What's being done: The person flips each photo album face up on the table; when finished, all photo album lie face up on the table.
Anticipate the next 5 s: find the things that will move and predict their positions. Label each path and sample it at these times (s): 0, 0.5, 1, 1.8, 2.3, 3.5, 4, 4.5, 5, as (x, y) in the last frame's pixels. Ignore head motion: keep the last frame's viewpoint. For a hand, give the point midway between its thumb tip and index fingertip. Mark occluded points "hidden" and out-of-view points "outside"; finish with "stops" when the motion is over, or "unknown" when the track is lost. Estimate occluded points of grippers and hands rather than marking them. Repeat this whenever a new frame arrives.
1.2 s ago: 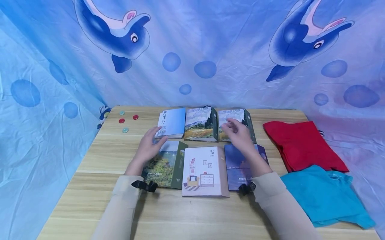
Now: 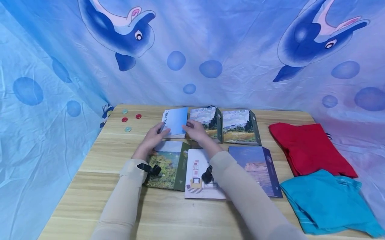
wheat field painting album: (206, 124) (206, 124) (206, 124) (206, 124) (206, 124) (206, 124) (206, 125) (208, 121) (215, 120)
left hand: (162, 125) (165, 120) (164, 115) (152, 125) (154, 123) (188, 124) (196, 124) (204, 126) (208, 120)
right hand: (181, 122) (176, 116) (174, 116) (175, 124) (180, 123) (223, 117) (217, 123) (218, 119) (222, 116)

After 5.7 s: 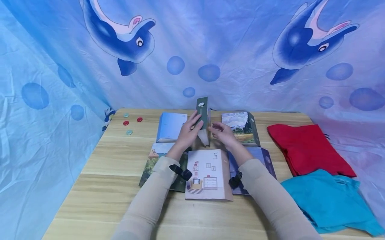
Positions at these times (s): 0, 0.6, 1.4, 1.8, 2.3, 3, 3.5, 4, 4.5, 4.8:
wheat field painting album: (240, 129) (240, 129) (240, 129) (240, 129) (241, 128) (254, 125) (250, 122) (240, 123) (244, 129) (242, 129)
left hand: (198, 116) (191, 123) (209, 119) (222, 122) (230, 124) (247, 125) (243, 117) (230, 118) (227, 127) (222, 123)
right hand: (208, 125) (210, 126) (238, 114) (256, 115) (257, 126) (263, 120) (252, 117) (248, 127) (254, 128) (257, 125)

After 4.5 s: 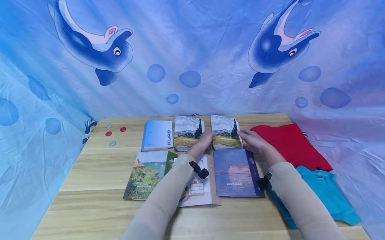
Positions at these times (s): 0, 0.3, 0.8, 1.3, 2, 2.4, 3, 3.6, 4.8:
green garden painting album: (150, 175) (150, 175) (150, 175) (150, 175) (150, 175) (150, 176) (152, 174) (164, 169) (147, 171)
left hand: (211, 130) (205, 127) (182, 129) (155, 140) (133, 160) (128, 162) (139, 165) (152, 164) (132, 162)
right hand: (236, 130) (238, 127) (228, 129) (202, 143) (165, 166) (159, 170) (163, 166) (169, 162) (156, 167)

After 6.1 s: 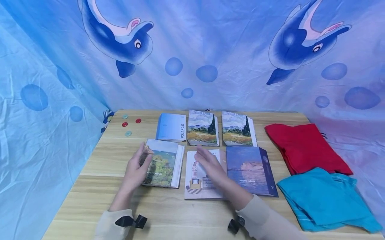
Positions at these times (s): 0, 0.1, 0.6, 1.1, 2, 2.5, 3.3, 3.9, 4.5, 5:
pale pink illustrated album: (206, 174) (206, 174) (206, 174) (207, 174) (212, 163) (211, 161) (196, 164) (200, 168) (196, 168) (196, 168)
left hand: (143, 149) (147, 148) (174, 156) (191, 168) (199, 159) (200, 155) (184, 154) (183, 156) (211, 154) (228, 161)
right hand: (193, 151) (200, 149) (220, 152) (219, 164) (221, 155) (217, 151) (207, 159) (214, 159) (254, 148) (266, 159)

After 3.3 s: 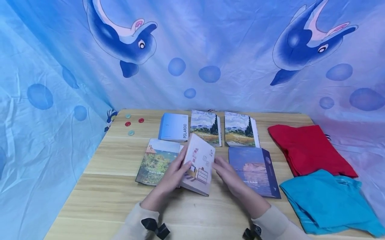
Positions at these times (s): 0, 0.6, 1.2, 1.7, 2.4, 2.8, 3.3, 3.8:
purple seascape album: (253, 172) (253, 172) (253, 172) (253, 172) (249, 167) (254, 165) (241, 162) (243, 167)
left hand: (186, 154) (185, 157) (213, 155) (230, 162) (238, 168) (241, 164) (238, 153) (232, 159)
right hand: (209, 159) (217, 160) (257, 150) (269, 161) (265, 159) (263, 155) (247, 158) (250, 163)

